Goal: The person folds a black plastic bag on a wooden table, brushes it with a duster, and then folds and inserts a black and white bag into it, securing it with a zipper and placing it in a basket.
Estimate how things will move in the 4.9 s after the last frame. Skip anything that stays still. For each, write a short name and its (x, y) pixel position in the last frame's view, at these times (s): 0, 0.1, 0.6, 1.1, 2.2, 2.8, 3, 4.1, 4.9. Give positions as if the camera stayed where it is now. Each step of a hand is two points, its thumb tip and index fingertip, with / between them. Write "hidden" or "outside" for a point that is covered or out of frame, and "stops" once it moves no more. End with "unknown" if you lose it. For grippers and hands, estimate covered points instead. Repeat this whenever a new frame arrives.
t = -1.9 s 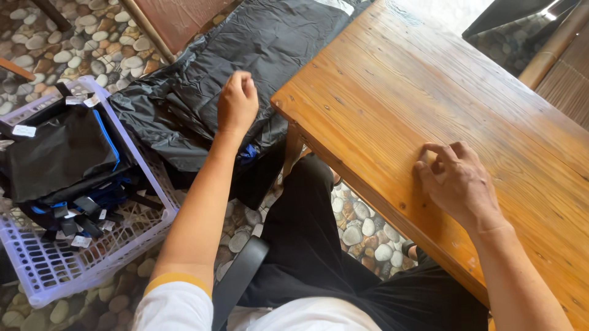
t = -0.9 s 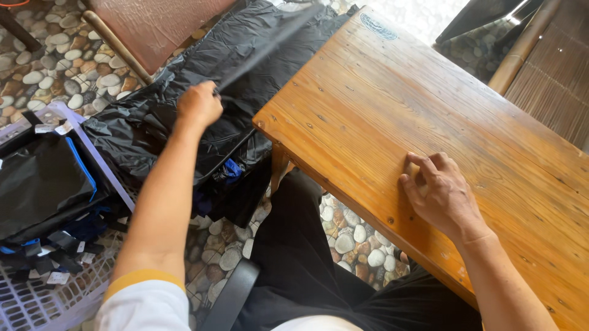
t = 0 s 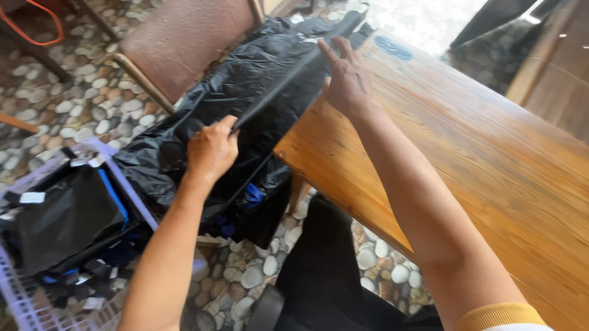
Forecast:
black plastic rain garment with silver stripe: (285, 90) (278, 94) (287, 74) (487, 162) outside outside outside outside outside
left hand: (238, 139)/(236, 132) (230, 145)/(231, 132) (226, 139)/(233, 118) (380, 186)/(400, 184) (463, 177)/(464, 152) (456, 175)/(462, 151) (450, 173)/(457, 150) (453, 169)/(459, 150) (508, 142)/(468, 127)
right hand: (329, 87)/(321, 45) (320, 80)/(306, 39) (356, 47)/(343, 36) (555, 245)/(549, 230) outside (535, 325)/(546, 283) outside outside outside

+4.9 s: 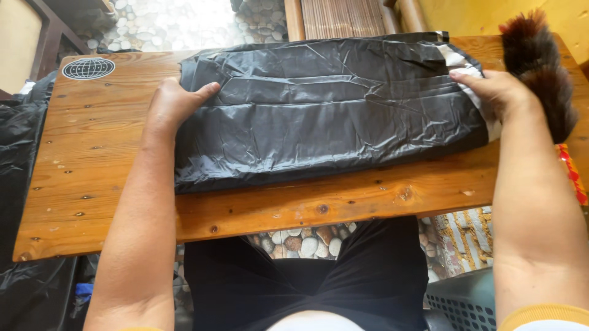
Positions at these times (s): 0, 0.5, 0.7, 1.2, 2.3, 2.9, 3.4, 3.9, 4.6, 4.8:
black plastic rain garment with silver stripe: (331, 110) (321, 107) (317, 110) (311, 48) (310, 120) stops
feather duster with orange-red handle: (548, 99) (548, 99) (548, 99) (548, 99) (519, 101) (474, 119) (414, 117) (212, 182) (395, 111) (532, 107)
left hand: (219, 91)/(194, 96) (198, 85)/(192, 91) (193, 94)/(192, 90) (155, 38)/(130, 1) (156, 138)/(169, 124) (212, 167)/(204, 135) (208, 163)/(203, 135) (182, 140)/(172, 116) (201, 154)/(185, 124) (201, 153)/(185, 124)
right hand: (452, 79)/(457, 85) (441, 83)/(441, 77) (438, 79)/(439, 78) (487, 25)/(507, 21) (504, 155)/(513, 170) (484, 171)/(487, 150) (423, 179)/(437, 146) (293, 220)/(277, 189) (428, 169)/(428, 144) (536, 155)/(543, 137)

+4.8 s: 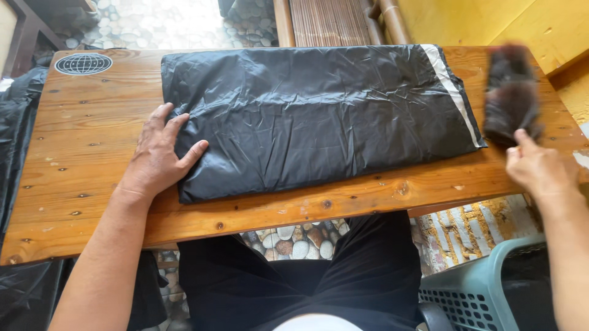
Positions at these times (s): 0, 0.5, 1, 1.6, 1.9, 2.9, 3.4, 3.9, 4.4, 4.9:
black plastic rain garment with silver stripe: (318, 120) (330, 119) (326, 118) (325, 118) (326, 123) (311, 151) (314, 153) (315, 135) (314, 110) (314, 112)
feather duster with orange-red handle: (512, 109) (539, 101) (544, 102) stops
left hand: (205, 150)/(188, 122) (195, 108)/(153, 96) (203, 94)/(176, 110) (206, 89)/(192, 93) (201, 111)/(198, 108) (154, 158)/(178, 152) (154, 173)/(182, 161) (151, 149)/(139, 128) (178, 113)/(155, 129) (183, 121)/(139, 70)
right hand: (515, 154)/(520, 137) (548, 152)/(548, 131) (464, 85)/(461, 91) (446, 84)/(440, 85) (443, 97)/(432, 92) (456, 138)/(437, 139) (494, 164)/(455, 158) (454, 152)/(447, 148) (464, 109)/(461, 100) (327, 122)/(330, 98)

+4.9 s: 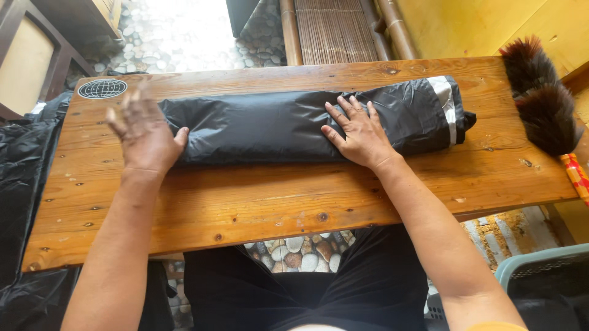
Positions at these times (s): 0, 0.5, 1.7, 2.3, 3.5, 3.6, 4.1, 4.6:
feather duster with orange-red handle: (545, 112) (545, 112) (545, 112) (545, 112) (518, 104) (453, 106) (203, 182) (469, 132)
left hand: (188, 136)/(148, 91) (223, 130)/(209, 109) (293, 129)/(274, 105) (212, 122)/(185, 108) (184, 125)/(173, 109) (181, 130)/(176, 111) (177, 139)/(175, 116) (180, 129)/(176, 111)
right hand: (324, 135)/(327, 112) (348, 121)/(355, 102) (392, 118)/(405, 103) (392, 117)/(404, 101) (518, 148)/(524, 156) (473, 159)/(477, 140) (263, 238)/(255, 201) (476, 174)/(491, 157)

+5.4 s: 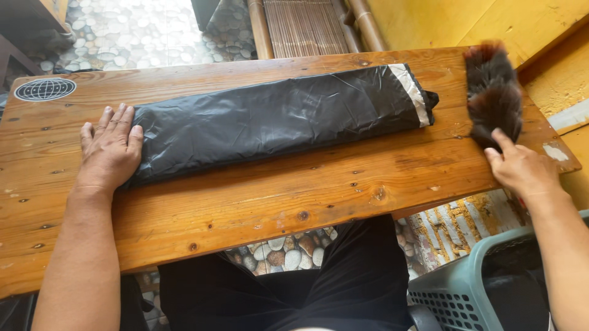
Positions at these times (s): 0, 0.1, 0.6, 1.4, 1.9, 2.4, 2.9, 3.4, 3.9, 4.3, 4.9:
black plastic rain garment with silver stripe: (281, 120) (281, 120) (281, 120) (281, 120) (287, 117) (299, 115) (303, 116) (305, 115) (311, 114) (314, 114) (316, 117)
feather duster with orange-red handle: (495, 109) (496, 105) (450, 106) stops
left hand: (140, 134)/(133, 114) (139, 133)/(133, 113) (137, 133)/(130, 112) (117, 126)/(90, 113) (140, 159)/(112, 172) (115, 130)/(102, 137) (171, 139)/(147, 131) (199, 142)/(184, 130) (208, 153)/(186, 106) (214, 161)/(206, 120) (224, 170)/(207, 118)
right hand: (490, 155)/(496, 137) (501, 150)/(524, 129) (444, 112)/(460, 93) (171, 146)/(170, 120) (171, 146)/(171, 121) (172, 145)/(172, 120) (174, 146)/(174, 120) (184, 153)/(174, 120) (215, 94)/(214, 94) (215, 97)/(224, 80) (196, 112)/(192, 98)

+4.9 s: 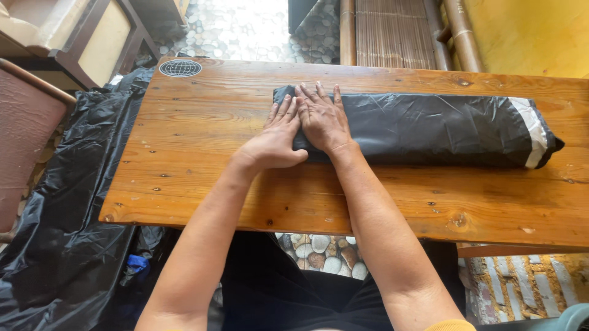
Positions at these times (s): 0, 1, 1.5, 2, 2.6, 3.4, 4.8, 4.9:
black plastic rain garment with silver stripe: (405, 128) (412, 128) (415, 127) (419, 128) (420, 125) (428, 126) (414, 133) (415, 130)
left hand: (309, 161)/(303, 111) (305, 127)/(283, 117) (316, 136)/(284, 113) (336, 137)/(314, 94) (339, 154)/(338, 103) (357, 143)/(363, 113) (384, 126)/(378, 110) (384, 124)/(379, 105)
right hand: (297, 105)/(294, 92) (301, 104)/(300, 85) (304, 100)/(305, 84) (337, 93)/(326, 97) (374, 79)/(370, 80) (373, 119)/(365, 105) (434, 126)/(434, 112) (446, 120)/(444, 105)

